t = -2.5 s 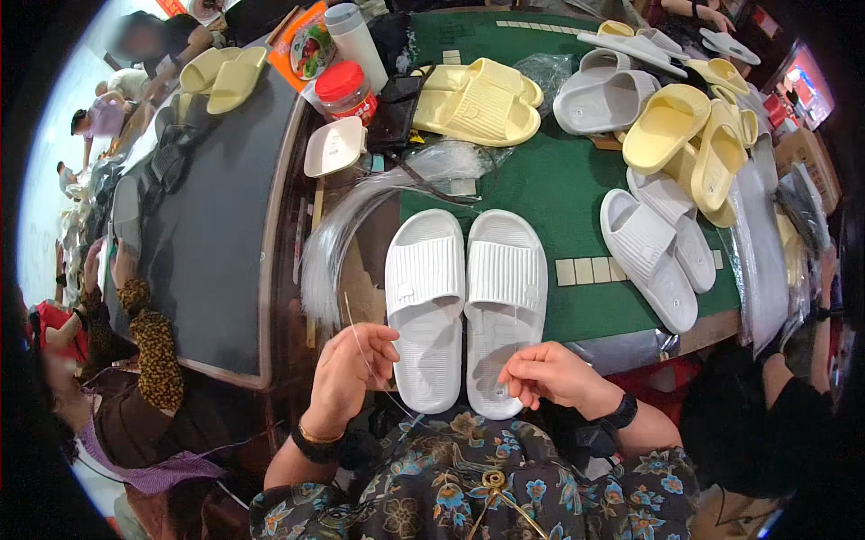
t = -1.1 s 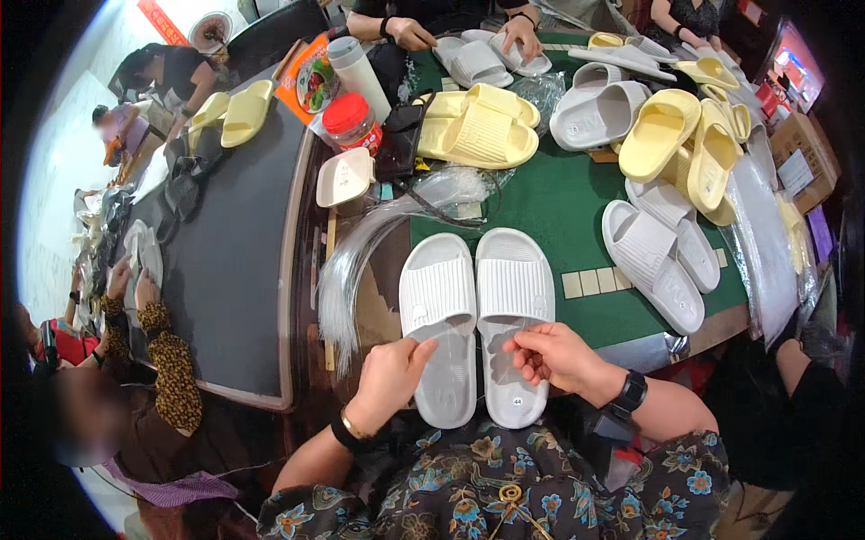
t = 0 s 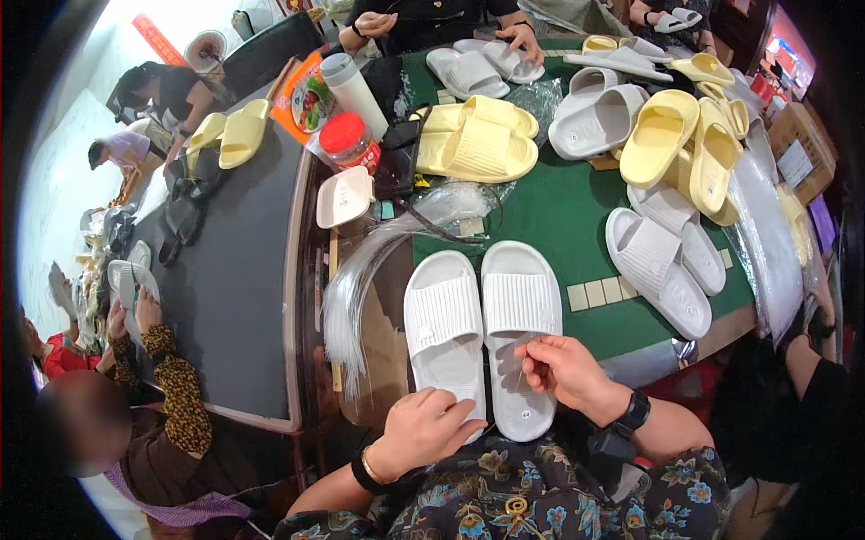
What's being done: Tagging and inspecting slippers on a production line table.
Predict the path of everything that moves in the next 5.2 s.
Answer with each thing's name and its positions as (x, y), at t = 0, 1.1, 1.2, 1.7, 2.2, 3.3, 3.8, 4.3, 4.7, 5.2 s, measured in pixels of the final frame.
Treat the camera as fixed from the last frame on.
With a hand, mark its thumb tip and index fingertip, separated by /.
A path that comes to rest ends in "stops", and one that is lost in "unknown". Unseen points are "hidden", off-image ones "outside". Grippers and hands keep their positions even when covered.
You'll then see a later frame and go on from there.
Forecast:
thin clear plastic tag string: (497, 371) (495, 366) (497, 364) (502, 361) (494, 350) (475, 322) (478, 288) (475, 268) (483, 274) (483, 280)
left hand: (479, 425)/(470, 407) (478, 400)/(479, 388) (478, 390)/(481, 376) (478, 394)/(488, 378) (466, 372)/(470, 367) (381, 290)/(379, 290) (409, 279)/(405, 280) (458, 276)/(454, 274) (477, 290)/(477, 283) (477, 291)/(476, 282)

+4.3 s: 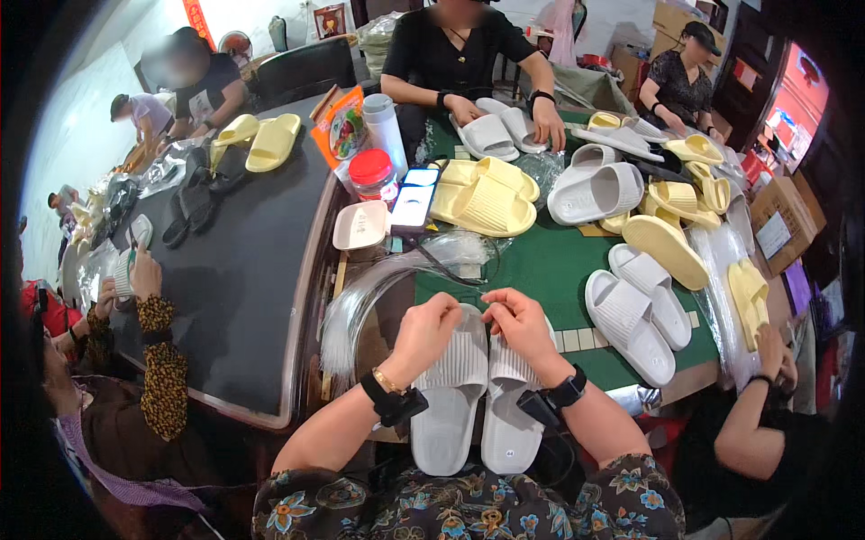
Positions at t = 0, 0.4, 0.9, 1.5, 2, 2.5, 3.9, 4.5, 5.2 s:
thin clear plastic tag string: (472, 308) (478, 314) (477, 319) (473, 323) (474, 325) (476, 327) (474, 326) (475, 325) (486, 356)
left hand: (457, 312)/(453, 310) (471, 327)/(472, 321) (470, 328)/(470, 320) (470, 328)/(469, 323) (470, 331)/(469, 326) (471, 332)/(471, 325) (471, 330)/(468, 325) (469, 333)/(468, 329) (332, 234)/(323, 213)
right hand: (494, 308)/(484, 303) (485, 315)/(483, 310) (483, 320)/(482, 315) (480, 326)/(480, 321) (480, 328)/(482, 323) (480, 328)/(484, 325) (481, 330)/(484, 326) (480, 329)/(483, 327) (527, 352)/(528, 351)

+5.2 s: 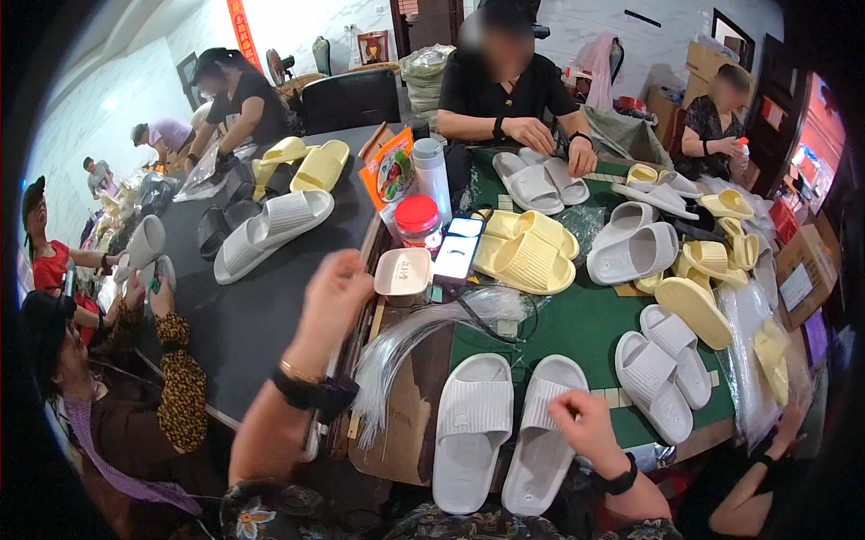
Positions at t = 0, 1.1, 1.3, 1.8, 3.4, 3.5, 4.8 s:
light gray slide slipper, left foot: (473, 432) (499, 422) (582, 365) (662, 274) (662, 274) (662, 274) hidden
light gray slide slipper, right foot: (543, 436) (564, 416) (657, 359) (710, 309) (710, 309) (710, 309) hidden
light gray slide slipper, left foot: (249, 247) (240, 255) (254, 249) (457, 356) (463, 429) stops
light gray slide slipper, right foot: (293, 216) (286, 221) (286, 217) (534, 442) (625, 386) (617, 396) (528, 434)
left hand: (368, 282)/(360, 259) (259, 244)/(254, 243) (246, 257)/(242, 250) (454, 435)/(465, 426) (387, 377)/(388, 361) (389, 372)/(392, 356) (427, 312)/(423, 314)
right hand: (551, 410)/(553, 408) (526, 426)/(543, 437) (624, 365)/(633, 380) (575, 340)/(558, 334) (673, 359)/(653, 345) (669, 360)/(647, 347) (565, 421)/(565, 405)

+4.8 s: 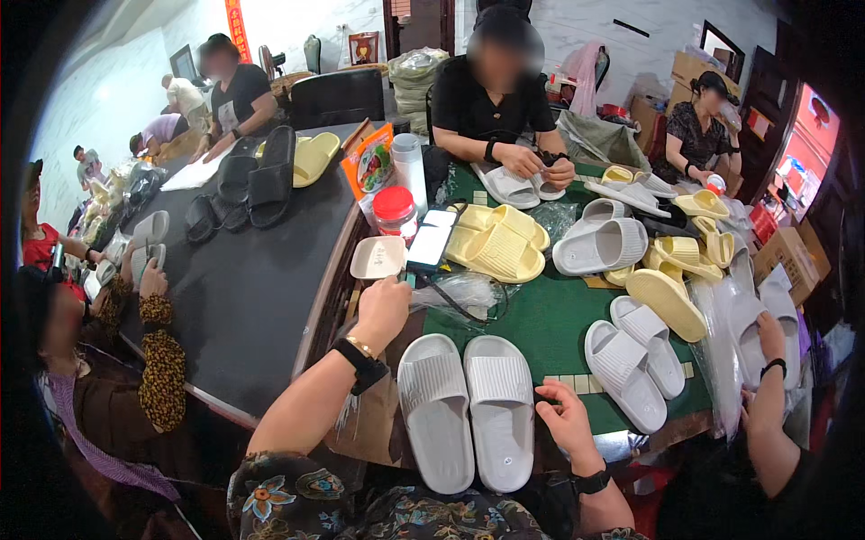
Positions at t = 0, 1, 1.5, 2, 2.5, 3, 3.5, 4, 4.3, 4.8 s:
thin clear plastic tag string: hidden (448, 332) (458, 319) (547, 341) (458, 416) (466, 473) (469, 417) (467, 409) (473, 418) (465, 415)
left hand: (406, 295)/(403, 297) (438, 340)/(437, 338) (404, 313)/(395, 301) (393, 310)/(389, 299) (417, 358)/(427, 371) (424, 478)/(418, 496) (437, 419)/(442, 428) (445, 443)/(449, 415) (441, 450)/(450, 429) (448, 431)/(451, 404)
right hand: (539, 407)/(539, 391) (457, 345)/(458, 325) (488, 332)/(494, 339) (595, 335)/(582, 347) (490, 454)/(498, 452) (505, 470)/(515, 468) (509, 437)/(502, 413) (500, 432)/(492, 410) (505, 437)/(497, 418) (485, 440)/(477, 420)

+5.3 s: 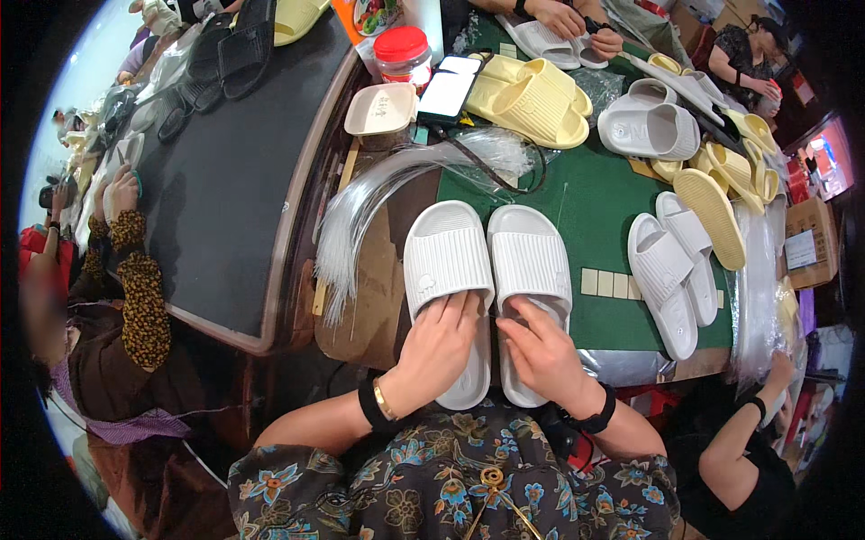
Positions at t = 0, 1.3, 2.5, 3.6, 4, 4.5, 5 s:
thin clear plastic tag string: (492, 308) (462, 248) (517, 225) (480, 229) (484, 228) (479, 226) (465, 229)
left hand: (470, 327)/(478, 298) (487, 317)/(483, 304) (472, 225)/(471, 220) (473, 231)/(472, 225) (475, 232)/(473, 229) (474, 230)/(472, 223) (460, 232)/(459, 225)
right hand: (513, 343)/(505, 321) (457, 224)/(469, 213) (566, 198)/(568, 200) (491, 230)/(494, 223) (493, 231)/(495, 225) (488, 228)/(490, 223) (474, 231)/(480, 226)

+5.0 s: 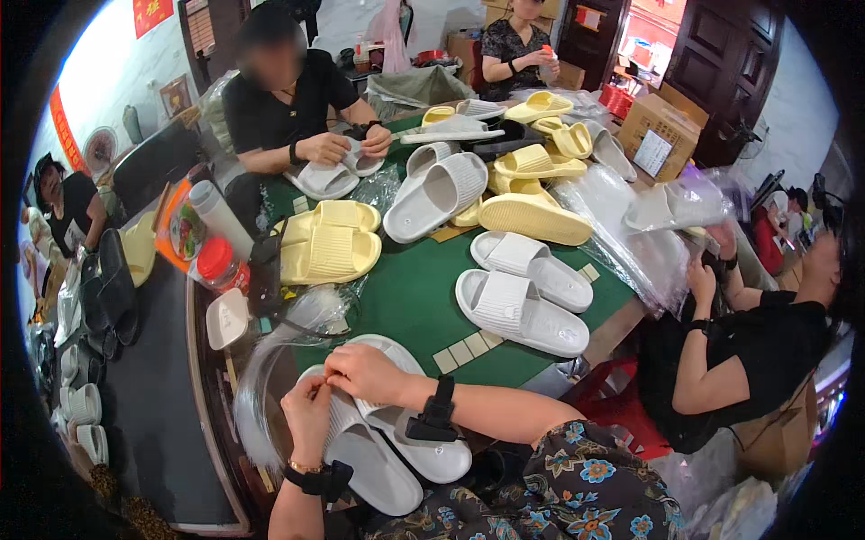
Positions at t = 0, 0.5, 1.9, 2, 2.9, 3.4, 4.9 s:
light gray slide slipper, left foot: (359, 445) (359, 445) (359, 445) (359, 445) (359, 445) (351, 441) (475, 245)
light gray slide slipper, right foot: (408, 416) (408, 416) (408, 416) (408, 416) (408, 416) (403, 402) (532, 231)
light gray slide slipper, left foot: hidden (108, 363) (108, 363) (108, 363) (108, 363) (108, 363) (345, 383)
light gray slide slipper, right foot: hidden (128, 404) (128, 404) (128, 404) (128, 404) (128, 412) (415, 407)
thin clear plastic tag string: (327, 381) (326, 379) (325, 378) (325, 377) (332, 356) hidden hidden
left hand: (326, 384)/(323, 379) (323, 386)/(321, 382) (323, 384)/(322, 381) (324, 382)/(323, 382) (323, 373)/(318, 361) (136, 392)/(115, 384) (330, 393)/(306, 363)
right hand: (331, 380)/(334, 374) (330, 380)/(334, 376) (331, 380)/(335, 374) (332, 378)/(334, 373) (352, 362)/(344, 344) (368, 441)/(400, 422) (468, 398)/(473, 366)

